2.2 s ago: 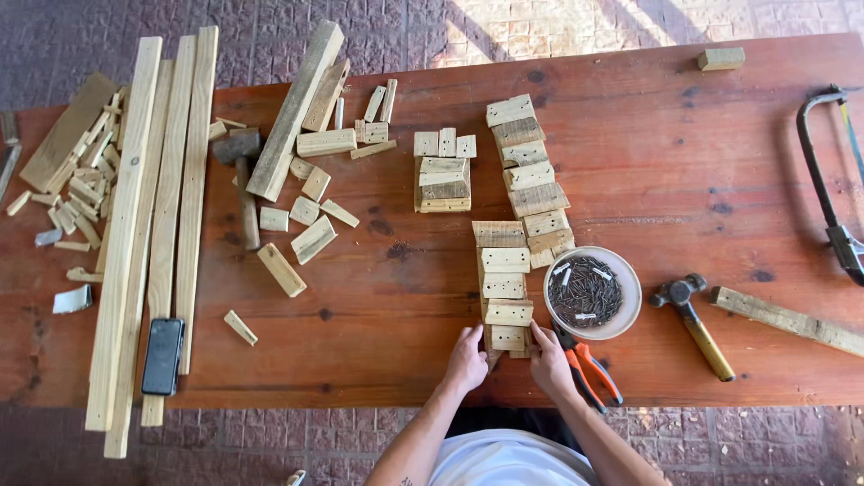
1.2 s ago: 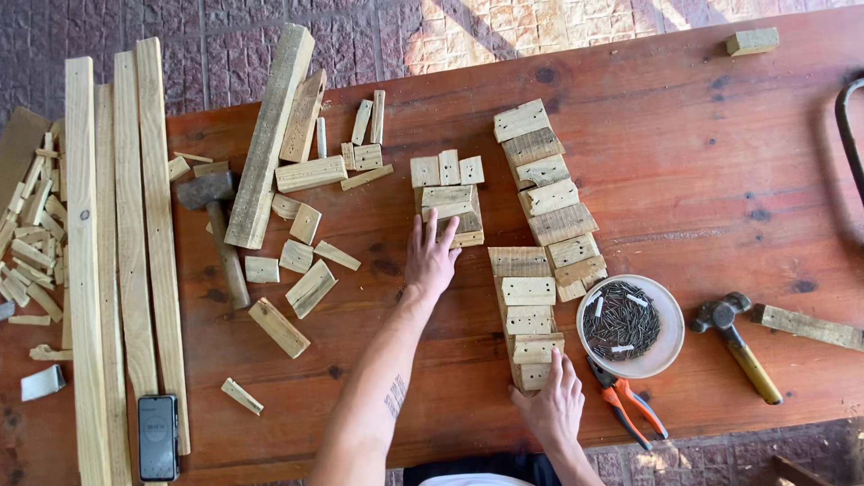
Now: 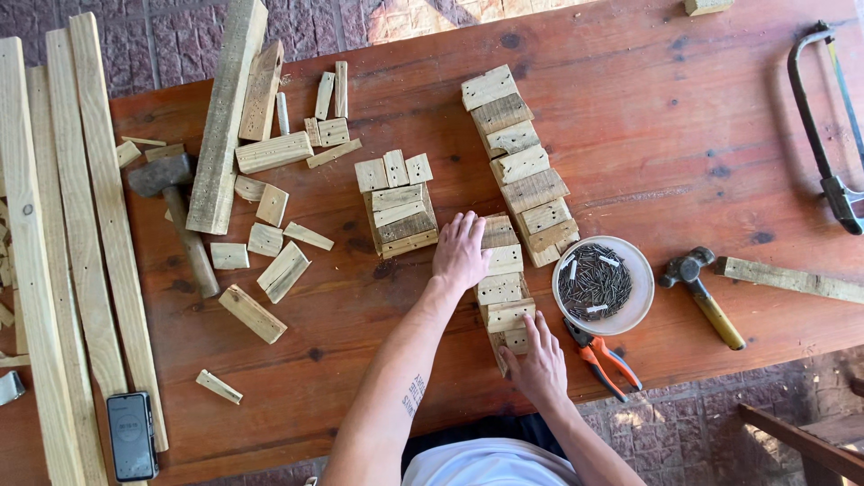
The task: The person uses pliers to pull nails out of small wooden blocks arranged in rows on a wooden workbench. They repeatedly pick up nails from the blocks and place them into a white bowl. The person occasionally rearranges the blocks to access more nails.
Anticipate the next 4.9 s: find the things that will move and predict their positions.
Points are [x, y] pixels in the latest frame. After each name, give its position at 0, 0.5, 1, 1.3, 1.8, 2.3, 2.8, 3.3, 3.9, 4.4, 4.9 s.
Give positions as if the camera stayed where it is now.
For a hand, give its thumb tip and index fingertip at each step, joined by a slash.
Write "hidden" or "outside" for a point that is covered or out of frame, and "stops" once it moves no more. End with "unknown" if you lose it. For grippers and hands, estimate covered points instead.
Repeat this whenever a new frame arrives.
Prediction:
medium row of wooden blocks: [502, 290] [497, 286] [494, 287] [495, 288] [497, 287] [497, 287] [500, 288] [497, 289] [488, 277] [468, 219] [469, 218]
left hand: [490, 252]/[481, 217] [475, 282]/[465, 268] [494, 322]/[468, 287] [488, 321]/[471, 297] [487, 331]/[479, 299] [488, 298]/[484, 277] [485, 259]/[475, 232] [490, 325]/[472, 303] [484, 320]/[463, 292] [454, 276]/[435, 248] [405, 286]/[400, 267]
right hand: [503, 351]/[527, 315] [509, 355]/[531, 328] [508, 357]/[531, 328] [509, 348]/[535, 321] [507, 333]/[520, 301] [492, 302]/[503, 268] [514, 335]/[546, 303] [518, 324]/[536, 299] [498, 311]/[516, 282] [477, 253]/[502, 221] [450, 263]/[455, 247]

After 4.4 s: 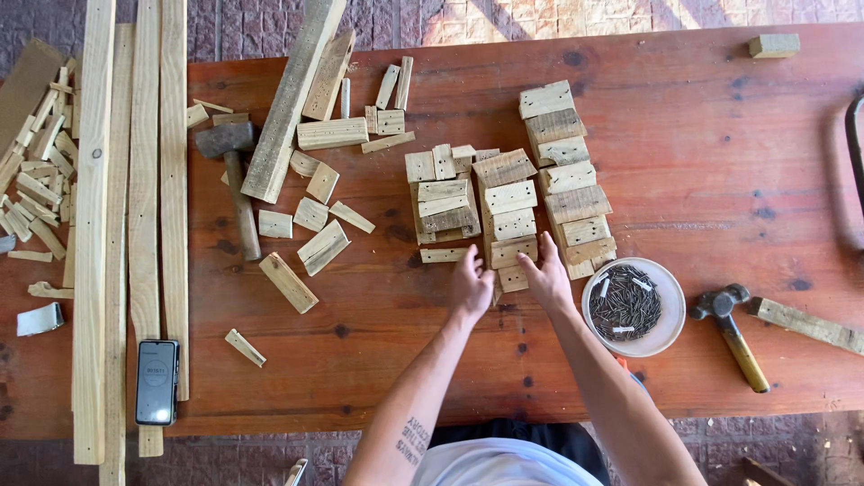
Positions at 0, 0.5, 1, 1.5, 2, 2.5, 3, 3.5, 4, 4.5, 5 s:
orange-handled pliers: [624, 366] [624, 366] [624, 366] [624, 366] [624, 366] [624, 366] [624, 366] [609, 374] [640, 374] [694, 395] [676, 389]
white bowl of nails: [633, 306] [633, 306] [633, 306] [633, 306] [633, 306] [633, 306] [645, 290] [683, 270] stops
long row of wooden blocks: [568, 178] [568, 178] [568, 178] [568, 178] [568, 178] [568, 178] [568, 178] [568, 178] [569, 179] [588, 233] [593, 248]
thin wooden slat with nail holes: [444, 254] [450, 252] [445, 233] [454, 227] [457, 230] stops
left hand: [492, 275]/[475, 246] [438, 279]/[436, 260] [431, 253]/[433, 246] [448, 248]/[443, 224] [448, 245]/[444, 224] [440, 265]/[430, 237] [545, 331]/[548, 315] [590, 278]/[589, 257] [593, 276]/[596, 249] [616, 347]/[611, 308] [607, 370]/[604, 336]
right hand: [516, 256]/[544, 230] [487, 263]/[495, 248] [482, 260]/[488, 247] [476, 164]/[468, 144] [471, 175]/[465, 172] [558, 303]/[567, 283] [608, 327]/[611, 328] [583, 389]/[612, 354] [621, 380]/[622, 357] [697, 391]/[654, 376] [679, 395]/[650, 365]

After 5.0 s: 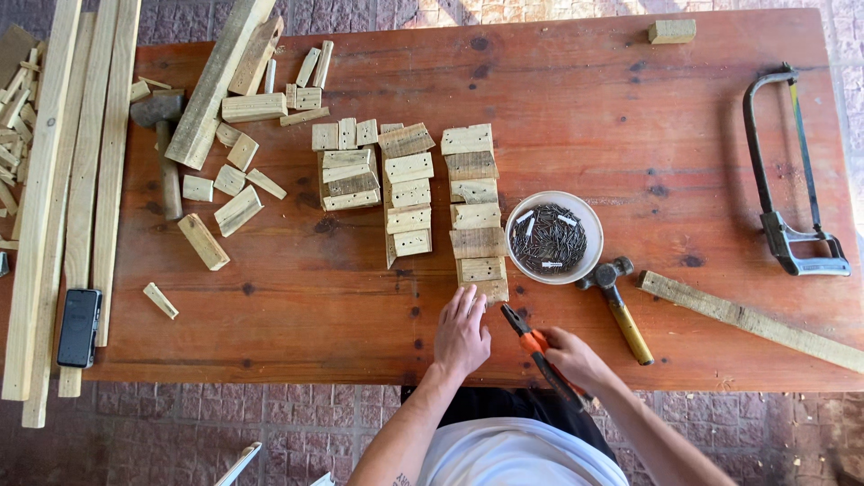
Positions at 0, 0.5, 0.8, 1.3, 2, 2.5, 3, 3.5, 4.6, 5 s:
orange-handled pliers: [539, 347] [531, 315] [527, 310] [525, 297] [520, 292] [523, 296] [553, 258] [568, 272] [494, 293] [500, 297]
right hand: [548, 357]/[531, 330] [538, 321]/[541, 307] [525, 312]/[539, 307] [532, 320]/[540, 297] [521, 314]/[538, 290] [528, 313]/[540, 295] [562, 269]/[574, 240] [583, 273]/[587, 257] [517, 312]/[508, 289] [517, 315]/[512, 293]

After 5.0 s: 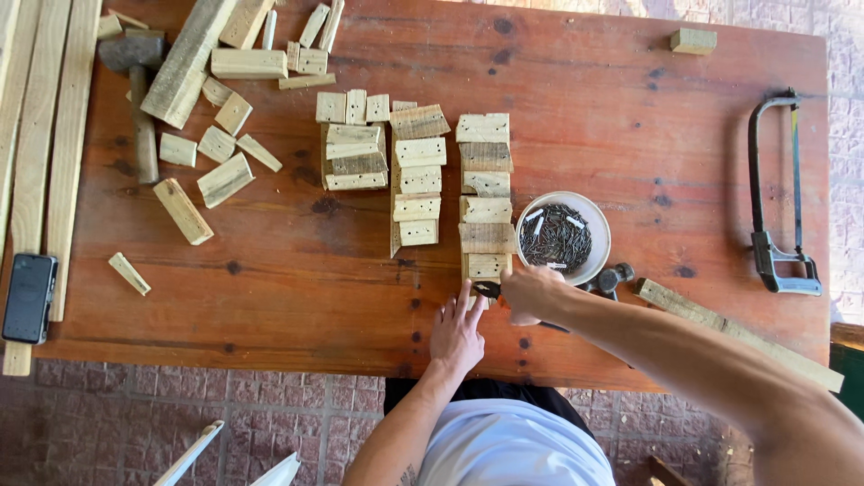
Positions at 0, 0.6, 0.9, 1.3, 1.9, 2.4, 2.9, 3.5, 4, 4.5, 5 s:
orange-handled pliers: [510, 297] [570, 262] [586, 276] [551, 285] [517, 288] [514, 286] [565, 252] [582, 272] [551, 281] [529, 280] [531, 283]
left hand: [477, 336]/[483, 294] [470, 333]/[481, 294] [480, 323]/[486, 288] [487, 325]/[489, 283] [482, 329]/[490, 286] [479, 331]/[491, 284] [479, 326]/[488, 281] [491, 318]/[500, 273] stops
right hand: [521, 314]/[515, 291] [555, 272]/[573, 247] [594, 270]/[599, 262] [560, 286]/[556, 270] [507, 293]/[521, 275] [518, 307]/[520, 281] [561, 266]/[573, 234] [589, 274]/[593, 263] [560, 286]/[559, 271] [530, 282]/[536, 270] [539, 300]/[540, 271]

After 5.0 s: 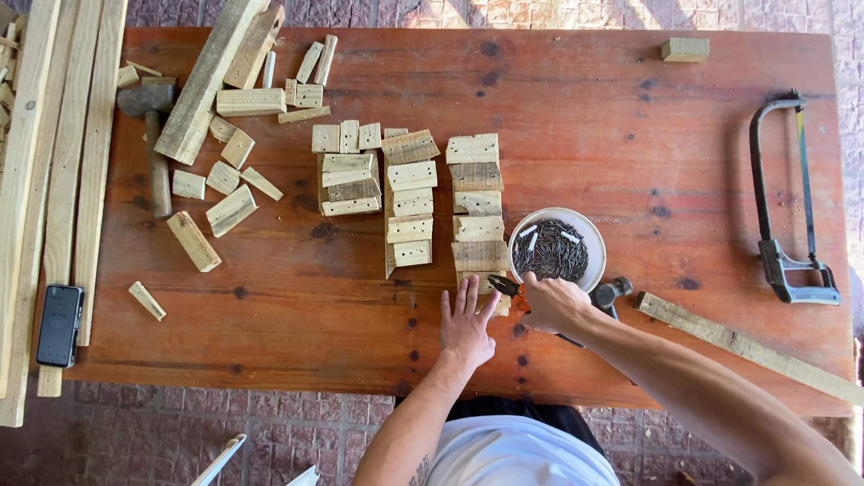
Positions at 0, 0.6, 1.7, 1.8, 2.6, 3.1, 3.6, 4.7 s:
orange-handled pliers: [524, 301] [522, 297] [519, 303] [519, 304] [541, 273] [561, 302] [524, 319] [521, 296]
left hand: [486, 340]/[497, 292] [484, 342]/[498, 293] [485, 340]/[497, 291] [487, 340]/[496, 291] [487, 343]/[497, 292] [492, 300]/[492, 265] [483, 307]/[483, 267] [491, 309]/[483, 271]
right hand: [532, 318]/[532, 289] [525, 300]/[531, 289] [517, 324]/[530, 299] [514, 325]/[530, 301] [528, 280]/[550, 264] [564, 301]/[569, 287] [527, 318]/[534, 305] [515, 311]/[534, 291]

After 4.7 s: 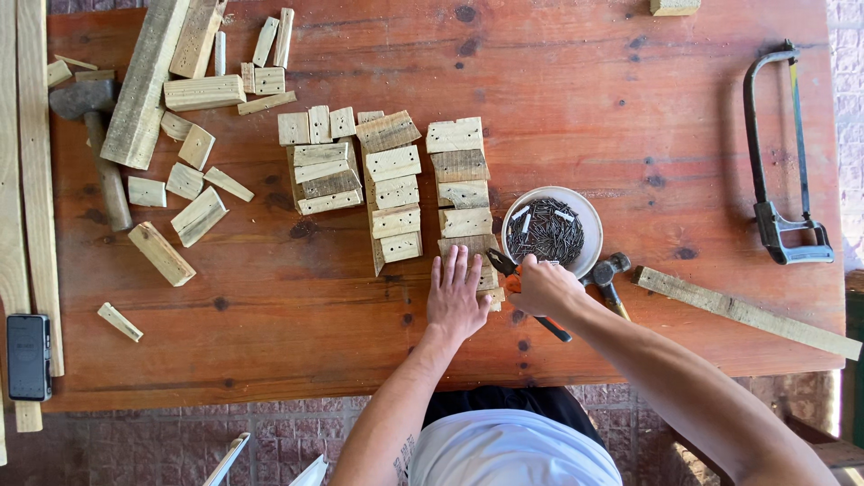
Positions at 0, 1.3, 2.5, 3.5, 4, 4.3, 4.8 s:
orange-handled pliers: [518, 283] [520, 287] [521, 264] [518, 258] [529, 270] [526, 255] [543, 261]
right hand: [513, 300]/[531, 277] [508, 303]/[535, 284] [520, 285]/[530, 251] [528, 270]/[529, 262] [531, 276]/[536, 273] [539, 263]/[535, 259] [529, 266]/[552, 250]

